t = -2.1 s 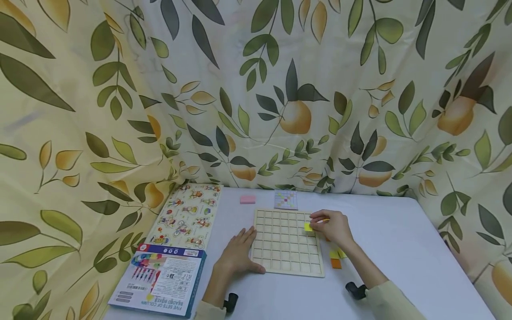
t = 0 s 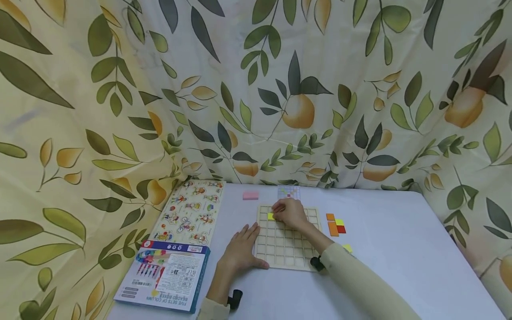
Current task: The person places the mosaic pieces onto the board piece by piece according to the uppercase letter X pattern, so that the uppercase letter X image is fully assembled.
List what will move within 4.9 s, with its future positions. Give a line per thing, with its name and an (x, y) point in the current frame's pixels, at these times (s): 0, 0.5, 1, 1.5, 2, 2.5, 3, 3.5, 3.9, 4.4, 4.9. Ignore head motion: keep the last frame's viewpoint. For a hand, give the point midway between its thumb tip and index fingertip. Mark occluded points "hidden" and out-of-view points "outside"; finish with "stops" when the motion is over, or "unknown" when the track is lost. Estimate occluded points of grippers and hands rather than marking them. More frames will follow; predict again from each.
yellow square tile: (348, 248) hidden hidden hidden (348, 250) (347, 248) (346, 246) (336, 233) (318, 228) (296, 223) (283, 223)
right hand: (281, 212) (294, 210) (314, 217) (338, 234) (357, 250) (356, 248) (356, 246) (346, 231) (328, 224) (306, 217) (292, 218)

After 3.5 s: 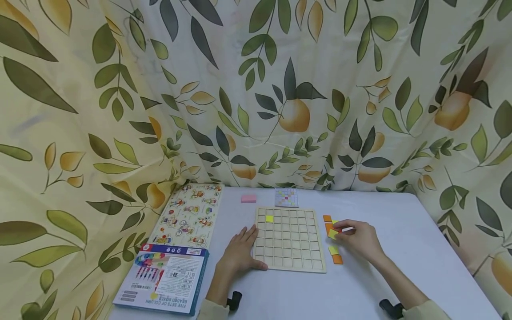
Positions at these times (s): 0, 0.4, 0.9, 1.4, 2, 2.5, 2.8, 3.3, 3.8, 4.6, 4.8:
yellow square tile: (333, 234) (315, 229) (293, 224) (281, 225) stops
right hand: (342, 232) (325, 224) (303, 219) (290, 219) (287, 221) (297, 220) (314, 220) (340, 224) (348, 229) (347, 227) (346, 225)

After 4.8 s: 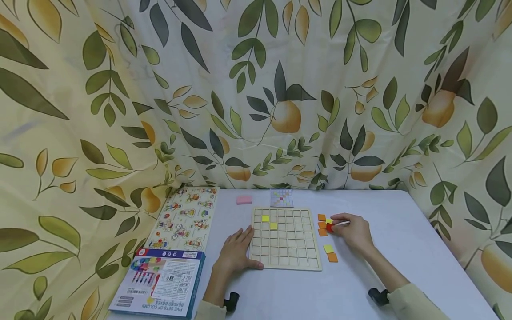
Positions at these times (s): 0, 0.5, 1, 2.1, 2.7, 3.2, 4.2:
red square tile: (329, 228) (316, 226) (302, 227) (283, 232) stops
right hand: (340, 223) (328, 221) (313, 223) (292, 226) (291, 229) (293, 230) (330, 219)

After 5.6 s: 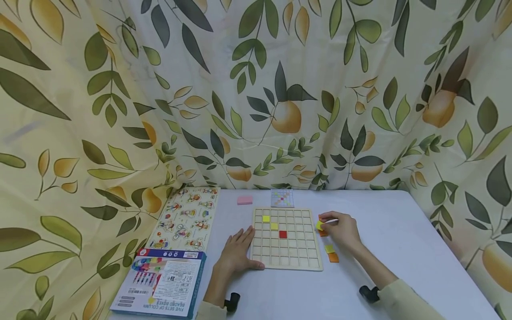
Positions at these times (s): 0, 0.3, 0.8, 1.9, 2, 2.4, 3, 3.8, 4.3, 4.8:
yellow square tile: (320, 226) (312, 229) (298, 235) (292, 243) stops
yellow square tile: (330, 249) (330, 249) hidden hidden hidden hidden hidden (330, 247) (326, 245) (313, 246)
right hand: (330, 221) (321, 224) (307, 231) (301, 240) (300, 240) (306, 235) (325, 235) (336, 247) (335, 241) (323, 241)

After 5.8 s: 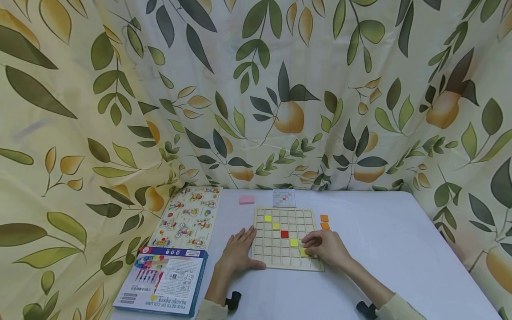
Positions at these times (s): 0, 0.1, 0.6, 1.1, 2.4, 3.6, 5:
orange square tile: hidden hidden hidden hidden (330, 248) (301, 219) (300, 220)
right hand: (313, 247) (313, 248) (319, 248) (337, 253) (339, 242) (311, 212) (330, 229)

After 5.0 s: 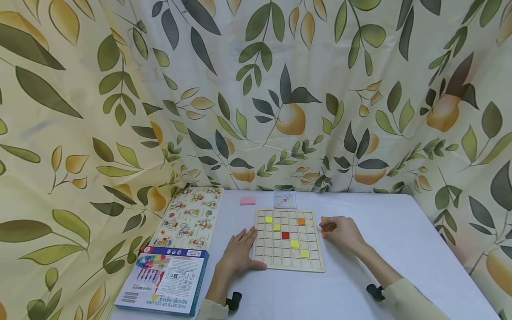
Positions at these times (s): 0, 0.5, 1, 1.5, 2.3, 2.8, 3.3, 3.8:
orange square tile: (325, 235) (325, 235) (317, 230) (301, 228) (293, 228) stops
right hand: (331, 230) (333, 234) (326, 224) (309, 221) (302, 223) (313, 219) (332, 223) (335, 225)

